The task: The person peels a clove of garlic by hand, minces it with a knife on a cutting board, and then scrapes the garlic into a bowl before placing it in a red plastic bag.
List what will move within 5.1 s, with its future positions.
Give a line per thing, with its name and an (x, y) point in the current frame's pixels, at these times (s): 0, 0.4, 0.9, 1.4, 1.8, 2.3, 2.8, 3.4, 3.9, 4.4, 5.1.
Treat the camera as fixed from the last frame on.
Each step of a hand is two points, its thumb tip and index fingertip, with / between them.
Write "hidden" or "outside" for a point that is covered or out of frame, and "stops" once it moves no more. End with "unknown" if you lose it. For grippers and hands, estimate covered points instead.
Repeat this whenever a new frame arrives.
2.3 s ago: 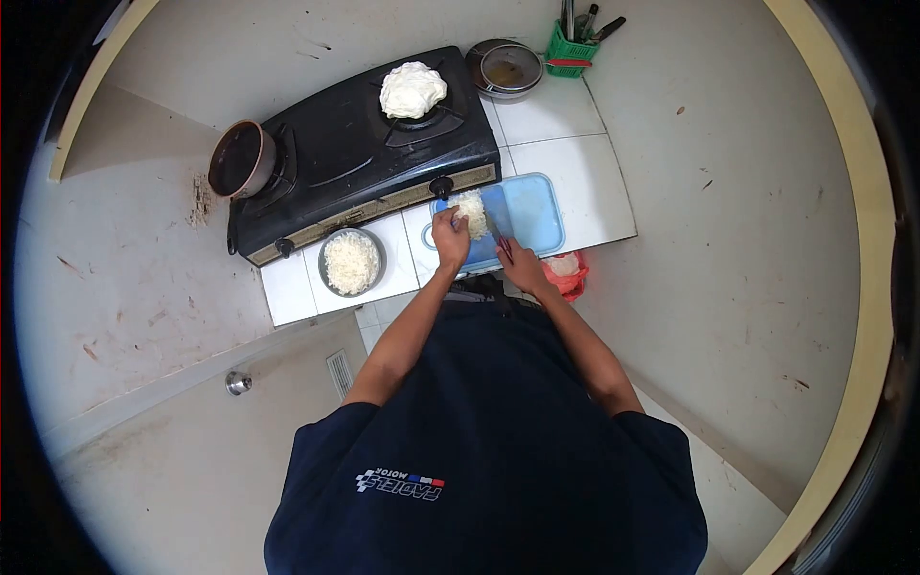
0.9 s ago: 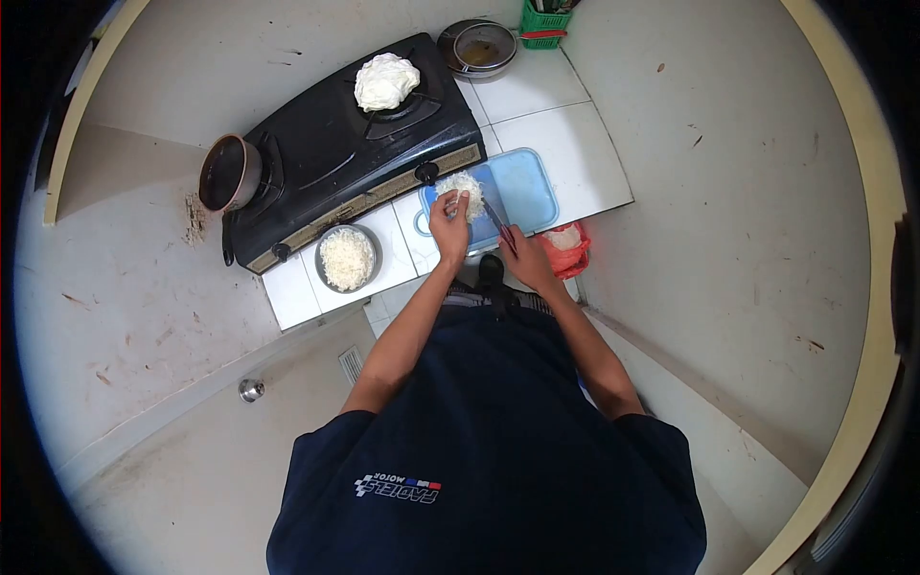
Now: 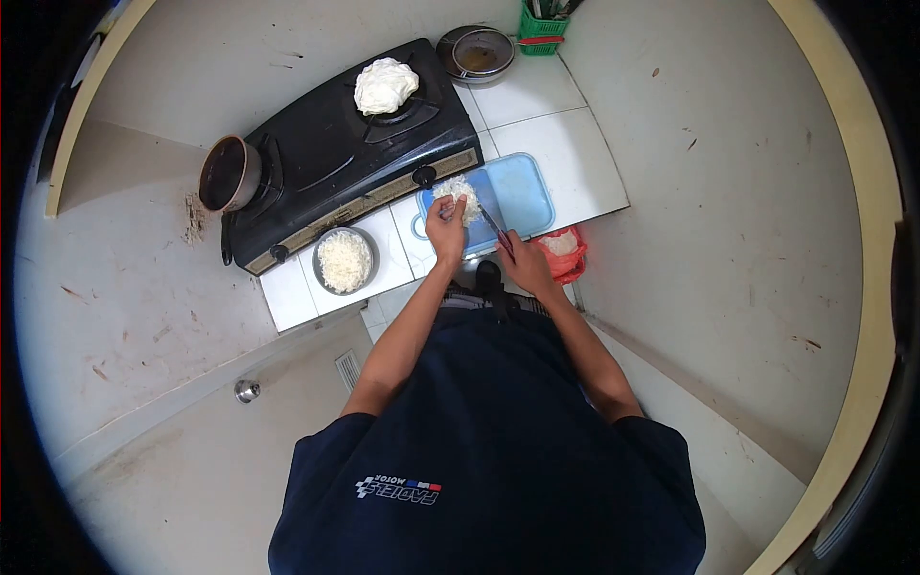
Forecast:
red-handled kitchen knife: (494, 226) (447, 222) (368, 261) (353, 256) (347, 263) (353, 266) (469, 239) (493, 226) (476, 242) (478, 241) (459, 227)
pile of minced white garlic: (457, 197) (409, 198) (334, 258) (335, 264) hidden hidden hidden hidden hidden hidden hidden
left hand: (463, 197)/(455, 200) (407, 203)/(400, 205) (333, 260)/(334, 264) (315, 266)/(325, 262) (308, 268)/(323, 265) (302, 267)/(324, 264) (366, 232)/(380, 229) (443, 210)/(443, 199) (449, 210)/(450, 200) (448, 213)/(452, 202) (415, 206)/(425, 188)
right hand: (499, 246)/(507, 240) (457, 243)/(466, 235) (384, 275)/(389, 263) (378, 270)/(376, 256) (370, 281)/(369, 266) (368, 286)/(372, 274) (473, 257)/(480, 259) (500, 244)/(506, 245) (476, 256)/(480, 250) (479, 256)/(485, 256) (461, 247)/(470, 244)

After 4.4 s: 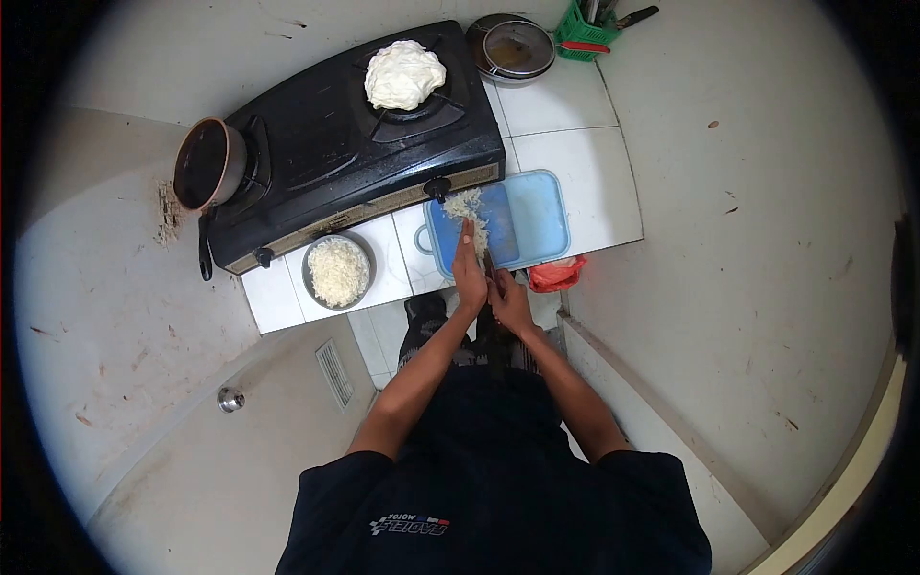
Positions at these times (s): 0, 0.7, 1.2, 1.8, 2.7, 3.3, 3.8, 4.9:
red-handled kitchen knife: (489, 264) (476, 259) (366, 285) (351, 286) (347, 294) (342, 313) (337, 303) (343, 306)
pile of minced white garlic: (477, 233) (460, 231) (337, 270) (326, 278) (322, 280) hidden hidden hidden
left hand: (464, 238)/(467, 221) (434, 238)/(443, 212) (310, 286)/(320, 259) (285, 293)/(307, 270) (270, 285)/(298, 263) (266, 294)/(293, 273) (265, 294)/(292, 272) (263, 293)/(297, 265)
right hand: (488, 282)/(494, 281) (477, 281)/(485, 278) (373, 305)/(383, 297) (361, 303)/(369, 293) (363, 316)/(374, 309) (362, 334)/(370, 325) (357, 318)/(365, 312) (362, 325)/(373, 319)

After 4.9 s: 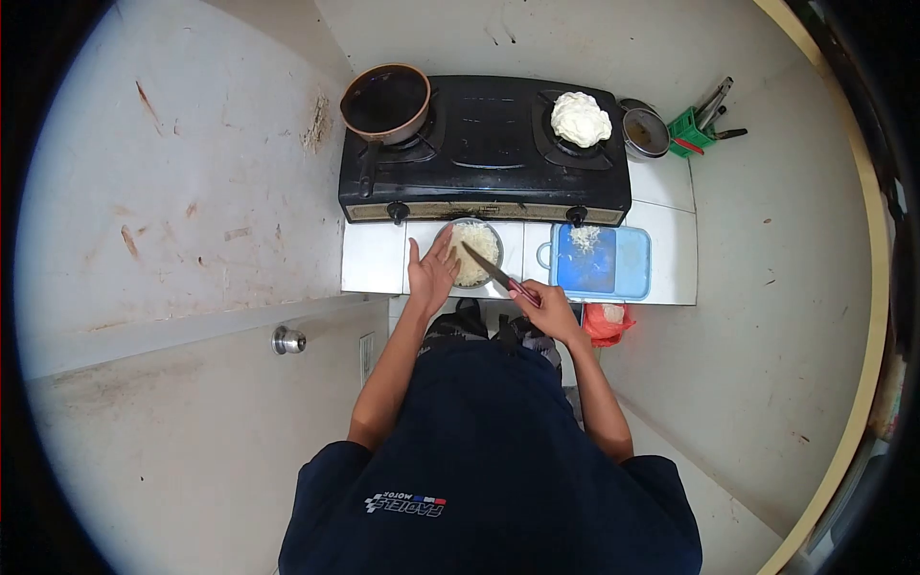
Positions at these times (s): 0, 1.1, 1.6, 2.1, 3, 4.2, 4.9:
red-handled kitchen knife: (497, 275) (507, 266) (596, 275) (630, 257) (630, 253) (622, 240) (613, 246)
left hand: (415, 237)/(453, 228) (418, 242)/(457, 238) (517, 239)/(534, 246) (558, 243)/(563, 249) (552, 240)/(554, 240) (567, 244)/(560, 234) (562, 244)/(555, 236)
right hand: (515, 294)/(518, 296) (520, 285)/(526, 286) (604, 296)/(606, 291) (638, 273)/(638, 266) (643, 267)/(642, 259) (638, 254)/(637, 246) (631, 259)/(628, 250)

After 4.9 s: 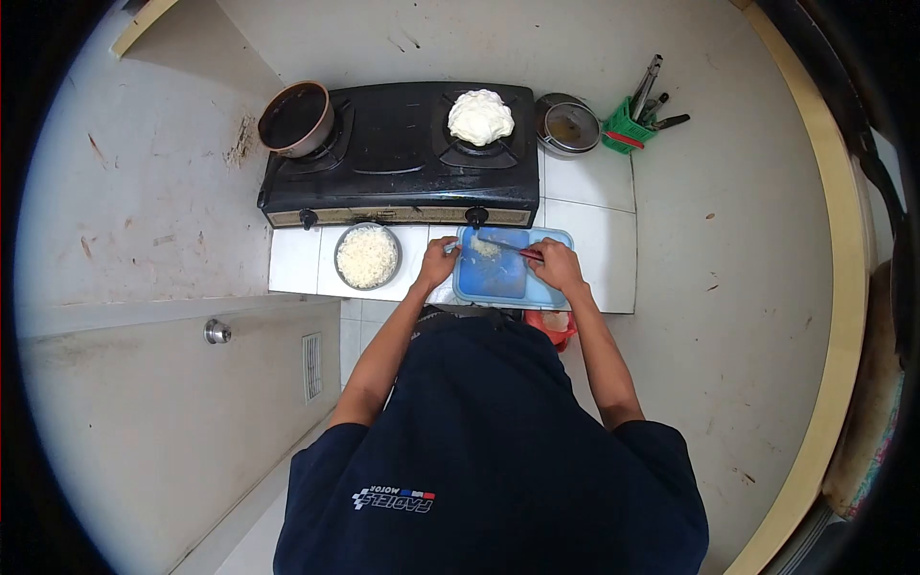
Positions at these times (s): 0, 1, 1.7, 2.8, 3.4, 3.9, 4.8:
red-handled kitchen knife: (512, 247) (520, 251) (524, 247) (497, 278) (492, 277) (488, 277) (506, 287)
left hand: (460, 247)/(457, 239) (456, 258)/(455, 251) (451, 259)/(455, 255) (437, 245)/(446, 250) (435, 244)/(445, 250) (451, 249)/(453, 245) (459, 250)/(460, 245)
right hand: (532, 261)/(532, 252) (542, 265)/(542, 255) (544, 262)/(543, 254) (505, 294)/(507, 286) (495, 292)/(499, 285) (493, 295)/(497, 291) (510, 307)/(515, 304)

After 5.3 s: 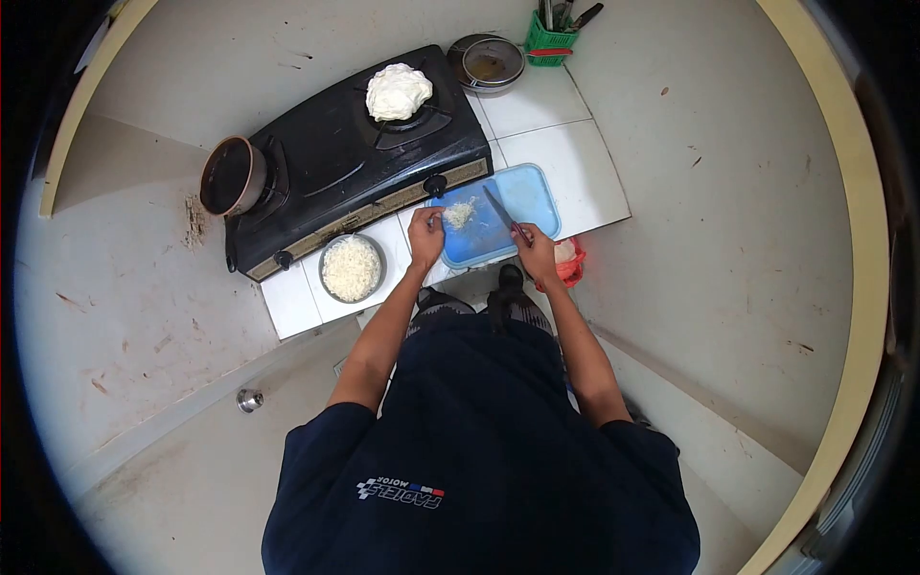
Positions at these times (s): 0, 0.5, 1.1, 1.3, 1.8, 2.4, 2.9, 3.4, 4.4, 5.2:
red-handled kitchen knife: (505, 216) (501, 219) (480, 231) (477, 234) (477, 239) (435, 251) (362, 277) (348, 284) (359, 278) (357, 280)
small pile of minced white garlic: (459, 214) (459, 214) (463, 209) (463, 211) (463, 217) (415, 230) (336, 266) (333, 272) hidden hidden
left hand: (439, 215)/(442, 207) (447, 212)/(444, 199) (453, 210)/(455, 201) (452, 209)/(457, 204) (444, 214)/(457, 207) (391, 237)/(403, 224) (305, 278)/(326, 259) (289, 282)/(314, 259) (336, 280)/(328, 256) (314, 284)/(328, 267)
right hand: (514, 232)/(519, 226) (507, 239)/(512, 232) (483, 249)/(487, 240) (479, 252)/(482, 242) (479, 258)/(482, 246) (442, 272)/(442, 255) (369, 286)/(365, 269) (363, 295)/(359, 281) (376, 290)/(376, 281) (376, 292)/(370, 277)

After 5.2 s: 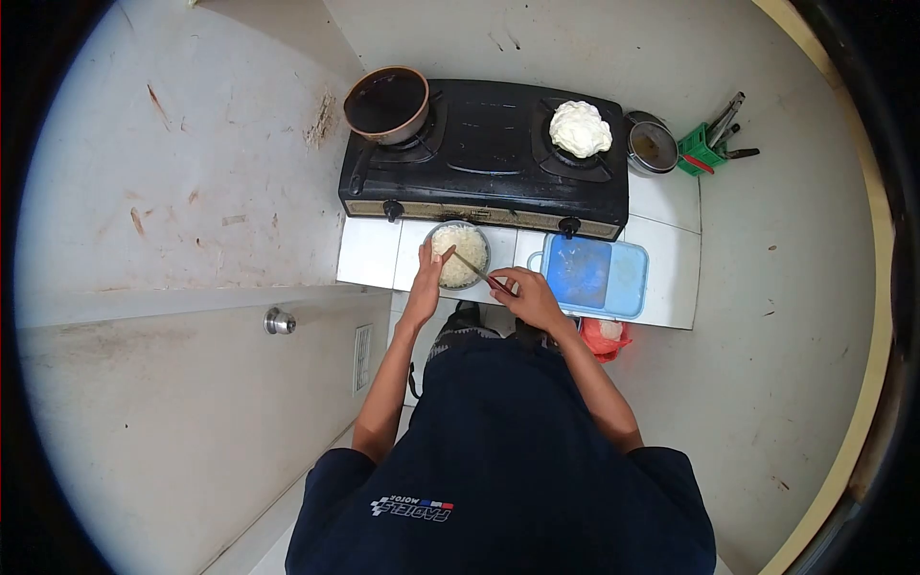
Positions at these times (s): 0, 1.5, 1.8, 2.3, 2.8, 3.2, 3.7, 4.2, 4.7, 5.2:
red-handled kitchen knife: (482, 275) (597, 268) (590, 270) (598, 287) (578, 294) (563, 291) (559, 288) (486, 270) (468, 264) (477, 278)
left hand: (438, 255)/(450, 245) (520, 262)/(531, 265) (522, 260)/(534, 263) (555, 252)/(561, 253) (572, 263)/(573, 254) (562, 263)/(570, 261) (540, 252)/(556, 254) (435, 249)/(458, 239) (461, 273)/(466, 246) (407, 235)/(441, 233)
right hand: (496, 294)/(494, 278) (613, 280)/(608, 270) (606, 280)/(601, 269) (606, 307)/(610, 298) (573, 314)/(577, 316) (555, 310)/(562, 308) (555, 307)/(559, 308) (492, 289)/(500, 281) (474, 278)/(482, 279) (491, 299)/(498, 293)

